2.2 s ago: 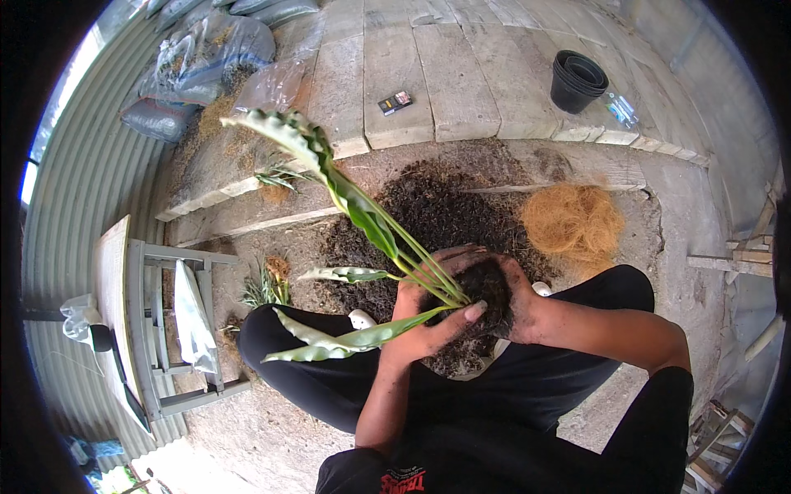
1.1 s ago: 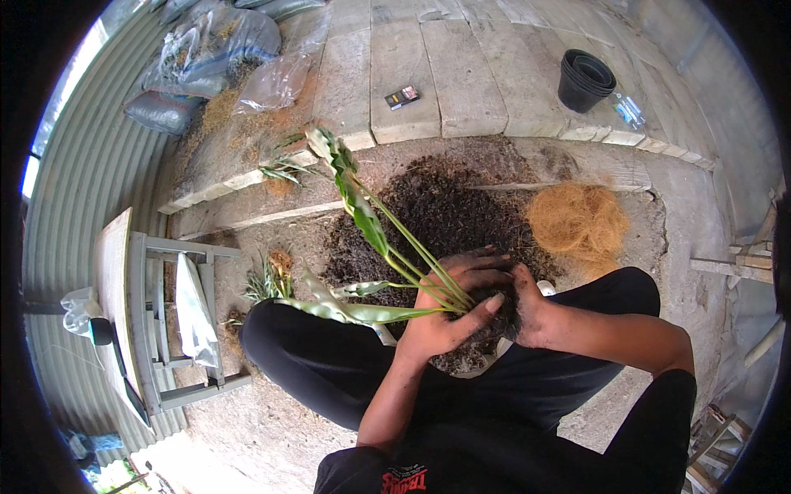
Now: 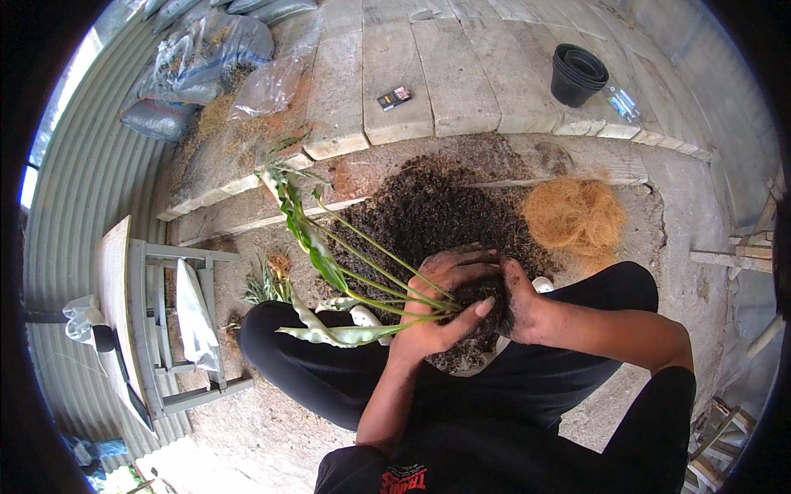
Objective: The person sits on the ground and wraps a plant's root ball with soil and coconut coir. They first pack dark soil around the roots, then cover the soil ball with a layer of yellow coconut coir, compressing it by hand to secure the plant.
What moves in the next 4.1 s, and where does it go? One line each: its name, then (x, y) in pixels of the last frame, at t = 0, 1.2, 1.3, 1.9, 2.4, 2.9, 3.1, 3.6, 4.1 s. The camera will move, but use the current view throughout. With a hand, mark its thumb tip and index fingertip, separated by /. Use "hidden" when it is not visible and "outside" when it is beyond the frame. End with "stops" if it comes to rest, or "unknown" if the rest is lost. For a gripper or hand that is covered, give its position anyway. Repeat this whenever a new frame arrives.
leafy plant with soil root ball: (477, 303) (470, 291) (470, 291) (469, 292) (468, 297) (474, 306) (477, 304) (471, 286) (470, 278)
left hand: (491, 310)/(491, 265) (485, 299)/(475, 249) (485, 299)/(476, 250) (488, 301)/(481, 260) (490, 305)/(482, 263) (498, 302)/(497, 276) (496, 299)/(492, 271) (493, 282)/(475, 256) (492, 278)/(455, 242)
right hand: (487, 258)/(453, 270) (487, 257)/(453, 266) (486, 257)/(453, 267) (480, 260)/(450, 269) (481, 263)/(452, 271) (504, 259)/(467, 265) (497, 257)/(463, 263) (492, 250)/(464, 257) (489, 242)/(458, 251)

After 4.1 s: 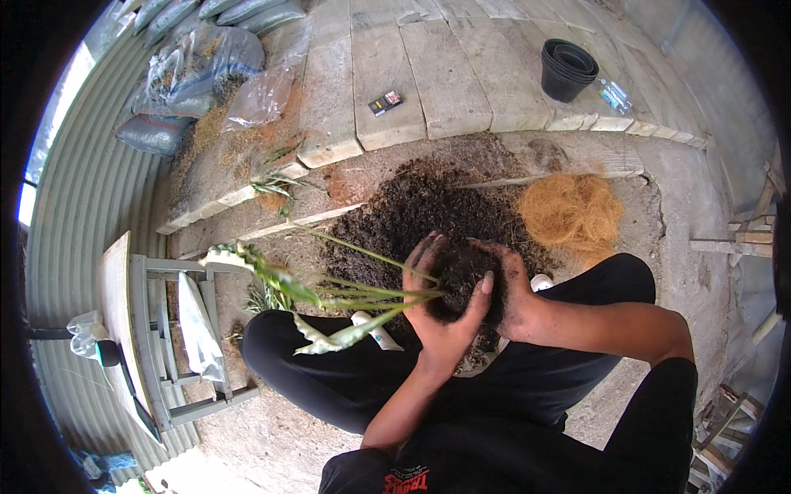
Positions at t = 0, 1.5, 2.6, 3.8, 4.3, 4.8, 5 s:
leafy plant with soil root ball: (465, 280) (469, 279) (466, 285) (464, 295) stops
left hand: (486, 280)/(447, 246) (493, 296)/(461, 246) (487, 294)/(472, 257) (478, 283)/(470, 260) (477, 285)/(474, 265) (477, 283)/(477, 273) (477, 285)/(477, 274)
right hand: (482, 243)/(452, 254) (491, 250)/(458, 256) (484, 259)/(453, 264) (478, 265)/(451, 266) (475, 264)/(447, 272) stops

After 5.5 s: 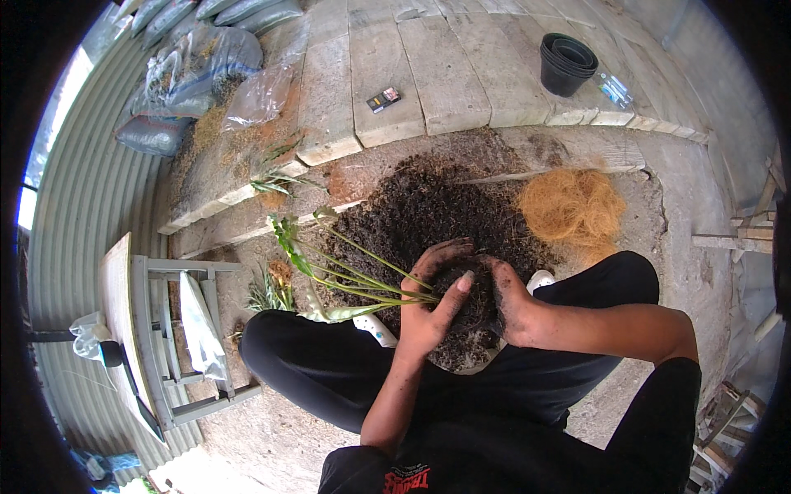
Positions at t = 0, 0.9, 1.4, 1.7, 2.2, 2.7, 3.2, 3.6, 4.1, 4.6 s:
left hand: (471, 279)/(465, 253) (472, 277)/(469, 262) (480, 279)/(482, 267) (469, 276)/(468, 260) (470, 278)/(465, 255) (469, 278)/(466, 256) (468, 277)/(465, 258) (469, 276)/(465, 255) (478, 279)/(474, 268) (472, 281)/(467, 261)

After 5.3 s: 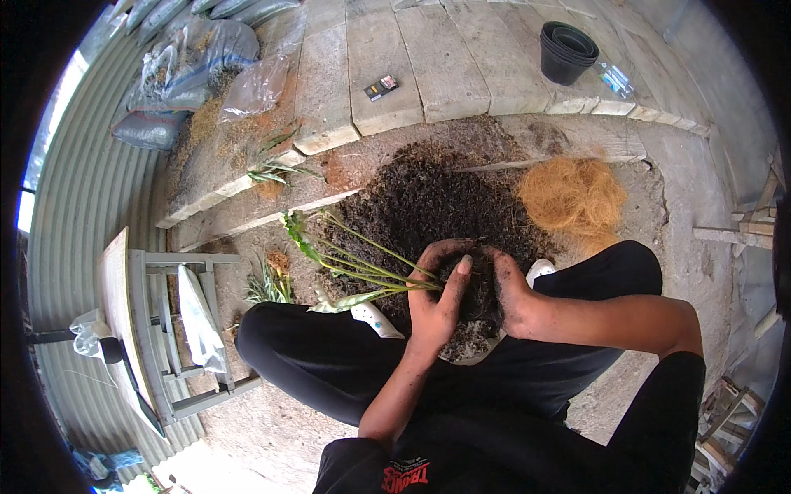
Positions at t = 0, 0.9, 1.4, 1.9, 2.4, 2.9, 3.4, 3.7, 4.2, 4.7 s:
left hand: (466, 263)/(466, 251) (467, 262)/(467, 249) (481, 274)/(479, 259) (472, 270)/(451, 236) (483, 278)/(462, 234) (481, 280)/(452, 234) (474, 278)/(446, 241) (474, 277)/(449, 245) (472, 276)/(449, 246) (466, 270)/(454, 249)
right hand: (482, 254)/(453, 258) (486, 253)/(457, 257) (493, 252)/(464, 257) (489, 244)/(457, 249) (490, 244)/(458, 251) (495, 237)/(460, 242) (492, 240)/(461, 245) (484, 243)/(455, 251) (485, 246)/(456, 252) (482, 251)/(453, 257)

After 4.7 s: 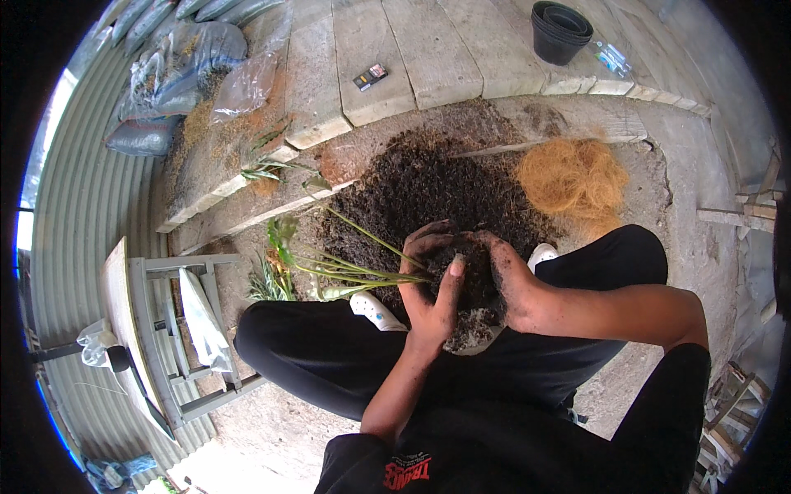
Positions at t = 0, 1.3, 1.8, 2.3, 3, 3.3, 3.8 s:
leafy plant with soil root ball: (462, 272) (467, 282) (421, 265) (351, 272) (333, 301) (340, 300) (361, 281)
left hand: (458, 261)/(446, 240) (470, 267)/(462, 248) (375, 242)/(402, 224) (311, 267)/(328, 240) (299, 301)/(312, 277) (307, 300)/(319, 277) (328, 275)/(343, 254)
right hand: (476, 241)/(445, 248) (485, 249)/(454, 253) (471, 225)/(441, 239) (470, 238)/(473, 248) (397, 228)/(404, 202) (425, 262)/(434, 242) (441, 163)/(433, 174)

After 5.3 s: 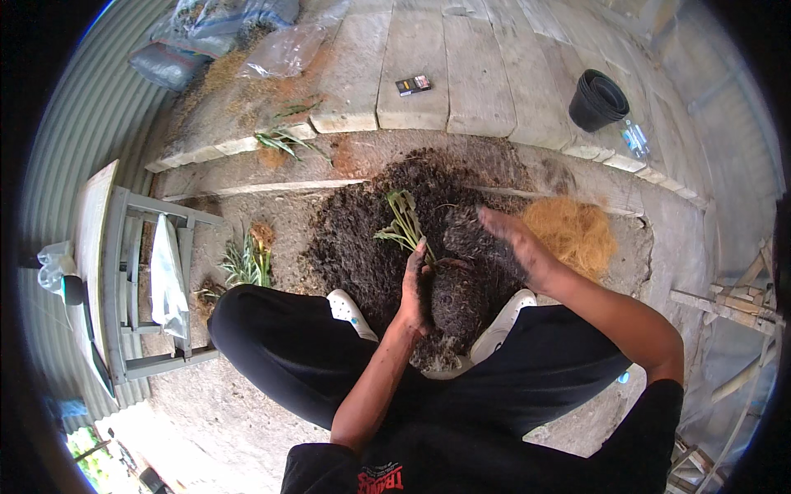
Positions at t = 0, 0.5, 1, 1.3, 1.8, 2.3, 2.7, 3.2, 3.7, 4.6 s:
leafy plant with soil root ball: (455, 296) (441, 294) (440, 294) (435, 297) (439, 294) (446, 295) (449, 299) (460, 295) (463, 297) (460, 315)
left hand: (417, 241)/(464, 254) (408, 247)/(441, 243) (408, 253)/(440, 248) (404, 257)/(440, 254) (406, 254)/(437, 254) (430, 262)/(442, 257) (441, 268)/(446, 259) (448, 267)/(454, 258) (482, 295)/(472, 269) (474, 308)/(478, 279)
right hand: (508, 245)/(476, 212) (462, 316)/(442, 241) (457, 325)/(443, 250) (458, 330)/(446, 252) (470, 258)/(455, 248) (438, 313)/(457, 247) (448, 315)/(455, 240) (471, 247)/(441, 265) (481, 241)/(449, 257) (466, 264)/(438, 265)

